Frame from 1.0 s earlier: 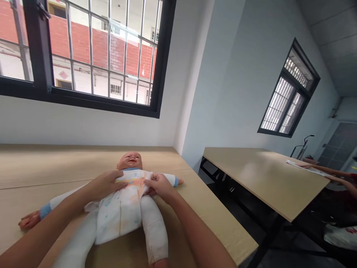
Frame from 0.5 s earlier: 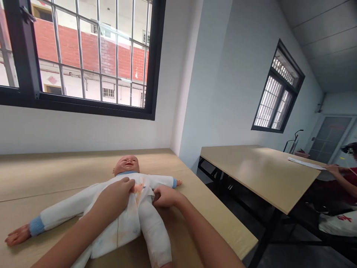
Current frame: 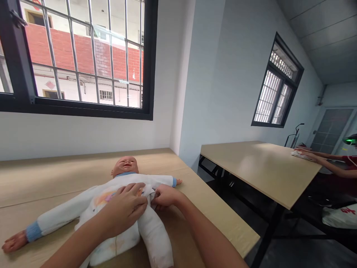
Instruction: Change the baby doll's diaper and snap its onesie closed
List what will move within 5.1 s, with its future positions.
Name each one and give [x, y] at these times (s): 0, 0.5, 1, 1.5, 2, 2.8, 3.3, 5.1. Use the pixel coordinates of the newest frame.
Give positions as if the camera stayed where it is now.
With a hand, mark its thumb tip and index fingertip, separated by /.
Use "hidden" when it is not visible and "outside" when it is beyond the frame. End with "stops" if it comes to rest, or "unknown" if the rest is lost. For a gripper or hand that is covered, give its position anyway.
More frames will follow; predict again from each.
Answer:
white patterned diaper: [114, 227] [114, 230] [115, 230] [116, 226] [116, 227] [116, 228] [118, 229] [114, 219]
left hand: [144, 202]/[143, 212] [143, 198]/[138, 209] [143, 197]/[139, 208] [142, 196]/[140, 207] [142, 197]/[141, 208] [143, 196]/[141, 207] [142, 196]/[140, 207] [138, 201]/[138, 196]
right hand: [154, 204]/[155, 207] [157, 207]/[160, 206] [151, 212]/[152, 207] [160, 200]/[160, 200] [152, 205]/[150, 206] [155, 212]/[150, 207] [152, 203]/[155, 202] [156, 191]/[162, 192]

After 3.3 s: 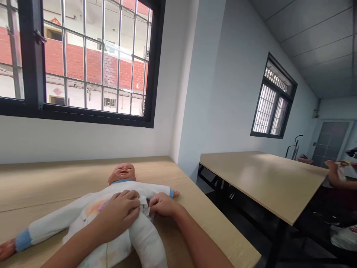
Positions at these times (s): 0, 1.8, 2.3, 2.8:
white patterned diaper: [110, 241] [107, 229] [109, 229] [115, 232]
left hand: [138, 205]/[135, 217] [134, 210]/[134, 205] [146, 197]/[138, 192] unknown
right hand: [148, 214]/[151, 213] [153, 200]/[158, 201] [152, 201]/[158, 201] [153, 204]/[158, 202]

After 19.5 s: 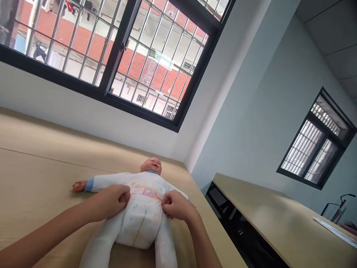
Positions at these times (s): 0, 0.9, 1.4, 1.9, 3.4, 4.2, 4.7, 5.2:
left hand: [124, 202]/[124, 202] [123, 197]/[126, 205] [125, 195]/[128, 203] [133, 195]/[135, 201] [134, 197]/[126, 203] [136, 193]/[127, 202] [124, 189]/[119, 196] [118, 190]/[118, 193]
right hand: [165, 210]/[165, 208] [159, 208]/[156, 201] [157, 205]/[156, 200] [158, 206]/[156, 201] [160, 199]/[159, 199] [153, 196]/[157, 199] [157, 193]/[159, 196] unknown

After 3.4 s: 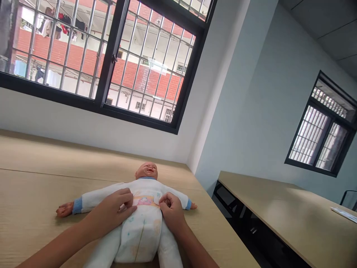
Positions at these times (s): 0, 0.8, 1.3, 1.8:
left hand: [134, 205]/[127, 211] [136, 200]/[128, 210] [124, 198]/[120, 206] [119, 199]/[119, 203]
right hand: [161, 205]/[160, 204] [154, 202]/[158, 204] [159, 199]/[160, 202] unknown

